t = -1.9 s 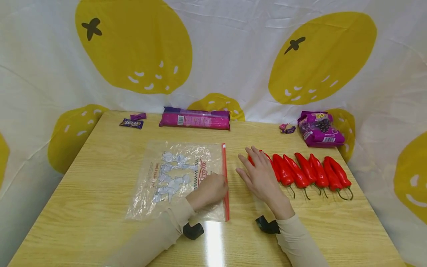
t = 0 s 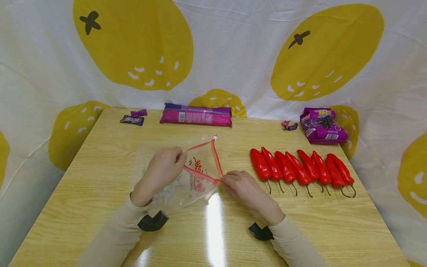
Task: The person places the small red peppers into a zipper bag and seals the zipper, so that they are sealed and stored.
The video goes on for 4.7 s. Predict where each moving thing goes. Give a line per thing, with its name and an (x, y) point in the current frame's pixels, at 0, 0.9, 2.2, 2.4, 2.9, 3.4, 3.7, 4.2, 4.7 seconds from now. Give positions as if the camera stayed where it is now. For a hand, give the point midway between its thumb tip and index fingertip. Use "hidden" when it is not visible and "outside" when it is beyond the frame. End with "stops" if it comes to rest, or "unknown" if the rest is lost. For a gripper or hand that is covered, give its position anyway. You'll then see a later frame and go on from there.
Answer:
clear zipper bag with red seal: (177, 174) (166, 176) (169, 181) (170, 181) (169, 179) (168, 179) stops
small red pepper: (260, 165) (257, 164) (205, 176) (192, 167) (179, 160) (169, 157) stops
left hand: (181, 160) (193, 167) (207, 173) (208, 174) (207, 175) (204, 172) stops
right hand: (221, 185) (271, 184) (224, 181) (218, 177) (211, 173) (217, 171) (260, 166) (283, 185) (282, 188)

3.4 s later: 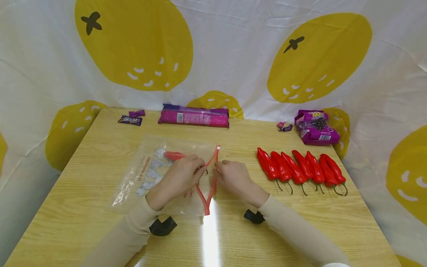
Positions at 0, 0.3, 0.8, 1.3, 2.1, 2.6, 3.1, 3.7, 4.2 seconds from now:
small red pepper: (268, 164) (268, 164) (267, 164) (265, 166) (218, 172) (178, 171) (170, 164) (159, 162) (159, 162)
left hand: (204, 171) (202, 169) (202, 169) (203, 171) (203, 171) (204, 172) (204, 171) (199, 165) (198, 163)
right hand: (216, 170) (257, 165) (279, 184) (279, 186) (237, 182) (207, 180) (202, 172) (206, 166) (280, 161)

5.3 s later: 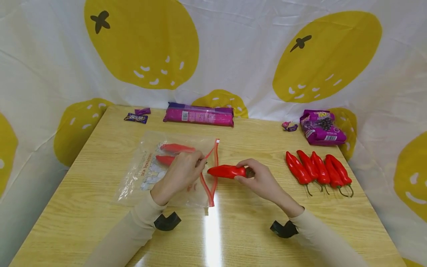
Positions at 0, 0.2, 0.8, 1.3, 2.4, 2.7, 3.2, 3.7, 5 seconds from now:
small red pepper: (226, 172) (216, 174) (179, 171) (165, 170) (159, 168) stops
small red pepper: (298, 168) (298, 168) (298, 168) (298, 168) (293, 163) (292, 165) (258, 166) (208, 185) (158, 179)
right hand: (236, 174) (224, 176) (198, 173) (196, 169) (298, 168) (298, 170) (261, 170) (213, 187) (192, 176)

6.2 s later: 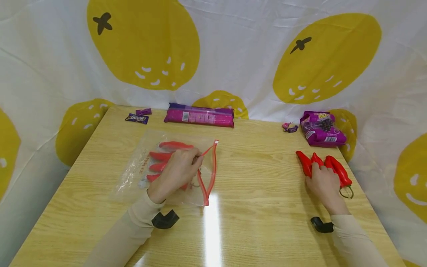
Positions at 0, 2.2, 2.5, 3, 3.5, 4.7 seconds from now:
small red pepper: (305, 163) (154, 184) (147, 187) stops
small red pepper: (318, 160) (318, 160) (318, 160) (318, 160) (316, 164) (217, 165)
right hand: (314, 174) (189, 169) (198, 171) (287, 163) (322, 173) (221, 168)

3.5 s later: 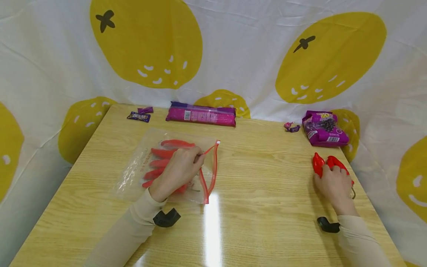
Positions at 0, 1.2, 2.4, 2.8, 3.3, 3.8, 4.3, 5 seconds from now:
small red pepper: (318, 164) (219, 165) hidden hidden hidden hidden hidden hidden
small red pepper: (332, 163) (332, 163) (332, 163) (332, 163) (331, 165) (331, 166) (311, 158) (215, 163)
right hand: (324, 173) (223, 167) (190, 160) (217, 162) (322, 158) (333, 175) (315, 161) (223, 166)

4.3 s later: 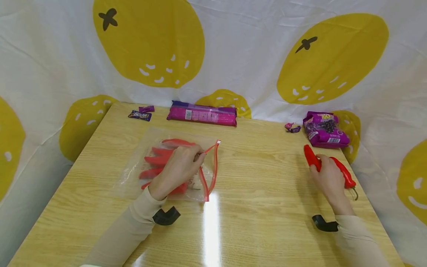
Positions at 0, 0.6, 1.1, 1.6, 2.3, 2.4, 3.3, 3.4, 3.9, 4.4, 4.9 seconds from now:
small red pepper: (312, 159) (217, 162) (186, 153) (180, 150) (172, 147) stops
small red pepper: (345, 173) (345, 173) (345, 173) (345, 173) (345, 173) (345, 173) (332, 167) (322, 165) (232, 167) (196, 177) (157, 181)
right hand: (316, 161) (224, 165) (200, 158) unknown

